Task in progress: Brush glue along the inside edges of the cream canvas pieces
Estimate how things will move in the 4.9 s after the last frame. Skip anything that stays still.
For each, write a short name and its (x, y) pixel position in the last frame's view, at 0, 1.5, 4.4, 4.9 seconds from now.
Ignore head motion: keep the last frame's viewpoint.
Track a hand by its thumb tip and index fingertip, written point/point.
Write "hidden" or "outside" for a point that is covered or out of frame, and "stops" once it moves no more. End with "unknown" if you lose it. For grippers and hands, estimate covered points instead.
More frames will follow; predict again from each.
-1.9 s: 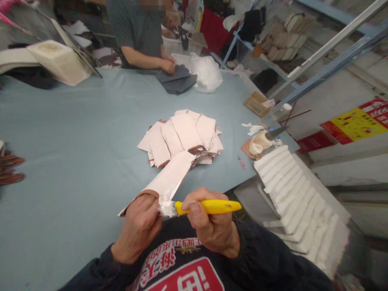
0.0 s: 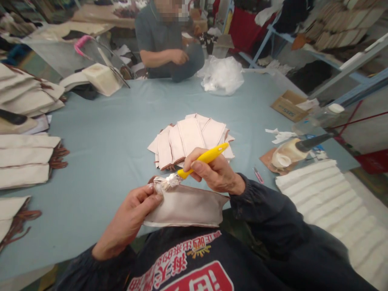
yellow-handled glue brush: (193, 167) (146, 188) (249, 187) (253, 170)
bunch of brown-trimmed cream canvas pieces: hidden hidden (166, 146) (157, 131)
right hand: (193, 164)/(184, 172) (144, 181)/(151, 186) (258, 181)/(248, 186) (263, 164)/(252, 169)

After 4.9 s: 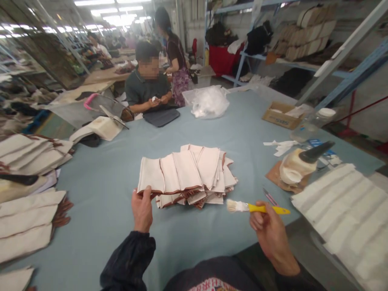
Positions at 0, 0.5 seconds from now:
yellow-handled glue brush: (257, 209) (199, 251)
bunch of brown-trimmed cream canvas pieces: (152, 176) (139, 255)
left hand: (151, 184)/(149, 186) (129, 237)/(124, 247)
right hand: (264, 201)/(257, 205) (171, 260)/(181, 224)

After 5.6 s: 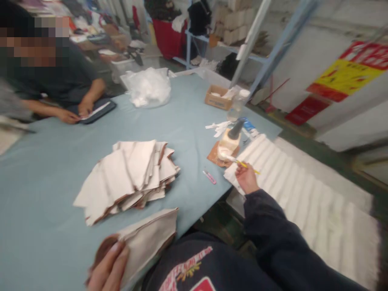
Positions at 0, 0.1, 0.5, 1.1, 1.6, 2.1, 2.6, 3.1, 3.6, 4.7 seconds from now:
yellow-handled glue brush: (241, 164) (233, 170) (90, 268) outside outside (67, 290) (94, 276) (116, 243) (102, 252) outside
bunch of brown-trimmed cream canvas pieces: hidden hidden (93, 282) outside outside (59, 281) (75, 270) (89, 259) (90, 255) outside

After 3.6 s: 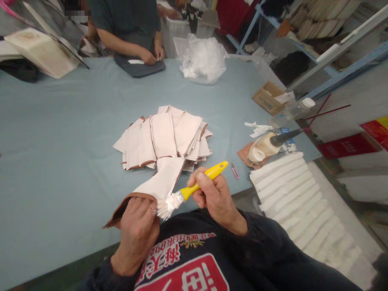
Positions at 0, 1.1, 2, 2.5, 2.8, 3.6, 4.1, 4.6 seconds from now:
yellow-handled glue brush: (194, 188) (154, 217) hidden (128, 247) (173, 189) (176, 261) outside (154, 221)
bunch of brown-trimmed cream canvas pieces: (155, 188) (128, 246) outside outside (134, 238) (125, 245) (117, 239) (115, 232)
left hand: (152, 205)/(162, 211) (94, 236)/(118, 218) outside outside/(80, 259) (93, 253)/(120, 232) (114, 275)/outside (103, 274)/(111, 290) (104, 254)/(104, 272)
right hand: (198, 170)/(192, 187) (167, 215)/(151, 210) unknown

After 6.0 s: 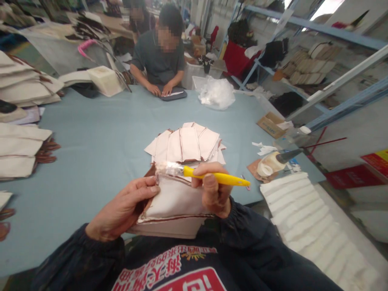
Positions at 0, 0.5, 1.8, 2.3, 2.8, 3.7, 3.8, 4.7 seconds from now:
yellow-handled glue brush: (202, 175) (211, 162) (219, 189) (221, 166) (215, 163) (199, 160) (198, 156) (195, 171)
bunch of brown-trimmed cream canvas pieces: (175, 202) (185, 195) (183, 191) (190, 197) (191, 203) (171, 192) (170, 185) (161, 192)
left hand: (163, 191)/(160, 186) (169, 195)/(173, 197) (176, 212)/(182, 221) (178, 190)/(174, 197) (175, 190)/(172, 192) (136, 186)/(150, 182) (139, 196)/(145, 188) (147, 211)/(142, 226)
right hand: (206, 176)/(193, 176) (205, 161)/(197, 159) (226, 177)/(216, 190) (231, 155)/(219, 166) (219, 162)/(206, 168) (194, 158)/(187, 155) (195, 154)/(188, 152) (197, 162)/(189, 174)

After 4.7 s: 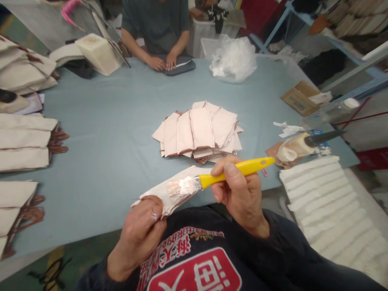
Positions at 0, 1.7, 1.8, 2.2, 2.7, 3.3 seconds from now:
yellow-handled glue brush: (219, 176) (246, 155) (258, 154) (268, 170) (228, 157) (200, 158)
bunch of brown-trimmed cream canvas pieces: (174, 191) (214, 177) (217, 178) (217, 183) (201, 185) (134, 163)
left hand: (160, 213)/(157, 233) (200, 177)/(201, 179) (201, 178)/(202, 178) (202, 180)/(201, 177) (183, 183)/(187, 174) (119, 199)/(129, 206)
right hand: (223, 164)/(211, 179) (250, 152)/(235, 157) (250, 155)/(236, 158) (255, 167)/(241, 169) (236, 154)/(219, 159) (208, 153)/(196, 157)

